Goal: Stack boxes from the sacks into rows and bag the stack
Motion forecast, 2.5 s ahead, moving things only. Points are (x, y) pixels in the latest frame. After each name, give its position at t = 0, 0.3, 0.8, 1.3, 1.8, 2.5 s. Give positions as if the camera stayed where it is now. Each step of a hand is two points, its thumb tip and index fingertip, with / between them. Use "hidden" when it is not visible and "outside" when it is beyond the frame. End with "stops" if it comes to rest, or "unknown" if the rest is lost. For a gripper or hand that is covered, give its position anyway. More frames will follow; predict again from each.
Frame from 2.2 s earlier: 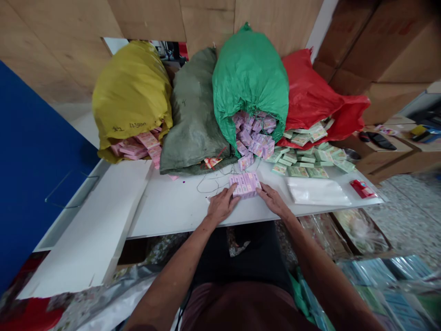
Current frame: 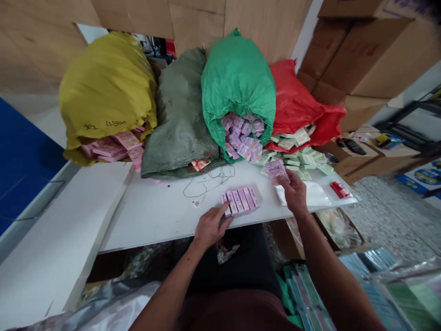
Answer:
small purple box: (276, 171) (278, 185) (259, 196) (261, 195) (264, 202) (268, 201)
right hand: (281, 176)/(281, 170) (283, 189)/(283, 184) (264, 198)/(258, 193) (259, 185)/(256, 191) (262, 189)/(262, 193) (270, 211)/(275, 203)

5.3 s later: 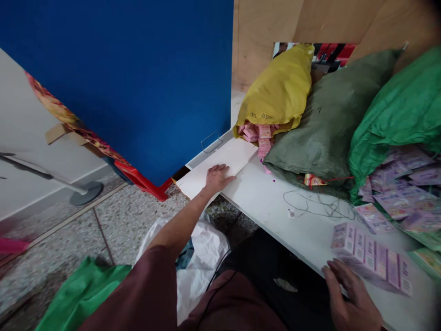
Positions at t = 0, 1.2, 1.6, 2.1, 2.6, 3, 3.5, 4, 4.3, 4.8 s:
white folding cardboard tray: (219, 168) (224, 168) (308, 208) (288, 217) (294, 209) (294, 213) (288, 224) (288, 219) (292, 211) (286, 215)
left hand: (235, 178)/(231, 169) (193, 174)/(197, 174) (270, 213)/(282, 213) (272, 231)/(270, 230) (281, 226)/(289, 223) (252, 215)/(261, 202) (267, 209)/(265, 202) (275, 199)/(272, 197) (278, 190)/(276, 190) (270, 203)/(281, 199)
right hand: (326, 273)/(333, 263) (340, 241)/(353, 234) (335, 260)/(353, 248) (310, 258)/(306, 257) (289, 241)/(291, 226) (308, 261)/(319, 241) (298, 255)/(295, 243) (295, 250)/(293, 240) (311, 213)/(318, 197) (304, 221)/(298, 212)

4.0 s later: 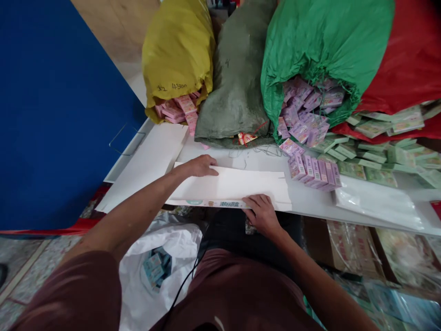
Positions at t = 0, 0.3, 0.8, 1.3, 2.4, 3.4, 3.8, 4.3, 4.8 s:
white folding cardboard tray: (231, 187) (231, 178) (231, 184) (233, 182) (252, 223) (246, 241) stops
left hand: (216, 174)/(215, 173) (216, 165)/(216, 165) (215, 180)/(224, 171) (215, 175)/(220, 171) (238, 167)/(236, 144) (248, 169)/(242, 168) (248, 168)/(242, 166) (249, 169)/(245, 172) (245, 173)/(246, 174)
right hand: (245, 209)/(242, 201) (246, 172)/(248, 155) (247, 180)/(241, 175) (257, 185)/(254, 177) (265, 158)/(261, 141) (263, 172)/(261, 173) (262, 170)/(263, 169) (264, 167)/(264, 175) (263, 176)/(264, 177)

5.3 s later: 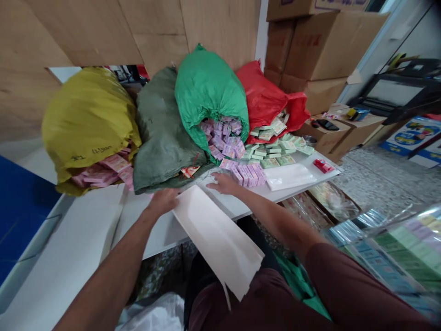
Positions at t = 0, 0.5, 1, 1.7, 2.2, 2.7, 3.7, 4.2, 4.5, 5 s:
white folding cardboard tray: (218, 237) (162, 235) (178, 240) (217, 239) (219, 236) (227, 245) (226, 249) (225, 245) (223, 245) (217, 231)
left hand: (175, 201)/(181, 195) (115, 274)/(122, 246) (157, 233)/(151, 226) (192, 200)/(191, 192) (200, 199)/(199, 200) (204, 197)/(204, 197) (206, 202)/(208, 201) (203, 198)/(204, 197) (202, 197)/(203, 197) (193, 191)/(197, 189)
right hand: (209, 187)/(211, 179) (240, 208)/(244, 218) unknown

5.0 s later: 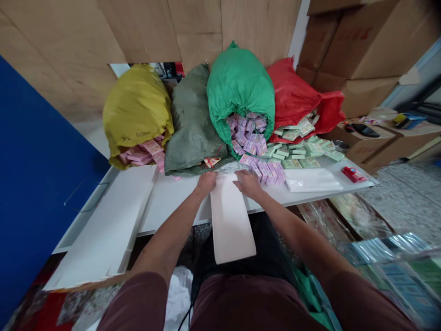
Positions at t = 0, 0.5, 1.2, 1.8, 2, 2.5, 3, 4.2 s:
row of purple boxes: (268, 171) (268, 170) (263, 171) (264, 172) (257, 164) (218, 169) (218, 167) (253, 171)
white folding cardboard tray: (231, 218) (230, 210) (230, 210) (230, 210) (230, 210) (230, 210) (231, 211) (260, 225)
left hand: (213, 179)/(216, 178) (260, 166)/(252, 173) (261, 172)/(251, 180) (265, 176)/(255, 178) (255, 172)/(243, 175) (212, 184)/(209, 179) (216, 184)/(208, 170) (250, 189)/(246, 166)
right hand: (236, 180)/(236, 172) (278, 166)/(282, 176) (276, 174)/(274, 181) (272, 173)/(274, 182) unknown

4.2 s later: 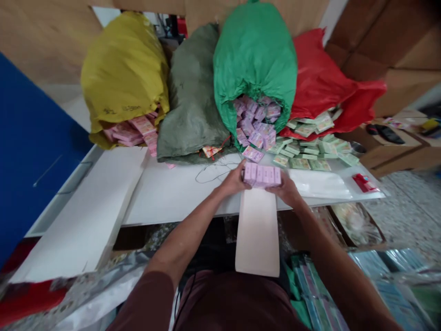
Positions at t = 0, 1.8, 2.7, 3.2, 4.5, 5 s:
row of purple boxes: (262, 175) (308, 155) stops
white folding cardboard tray: (258, 228) (247, 223) stops
bunch of green boxes: (299, 164) (286, 152) (298, 144) (295, 147) (309, 168) (308, 168)
bunch of green boxes: (320, 165) (305, 157) (340, 156) hidden (338, 174) (331, 172)
left hand: (252, 190)/(250, 162) (287, 165)/(285, 160) (303, 150)/(293, 146) (295, 157)/(288, 142) (328, 175)/(300, 167) (327, 179)/(299, 166)
right hand: (266, 189)/(269, 172) (307, 169)/(302, 160) (331, 163)/(331, 163) unknown

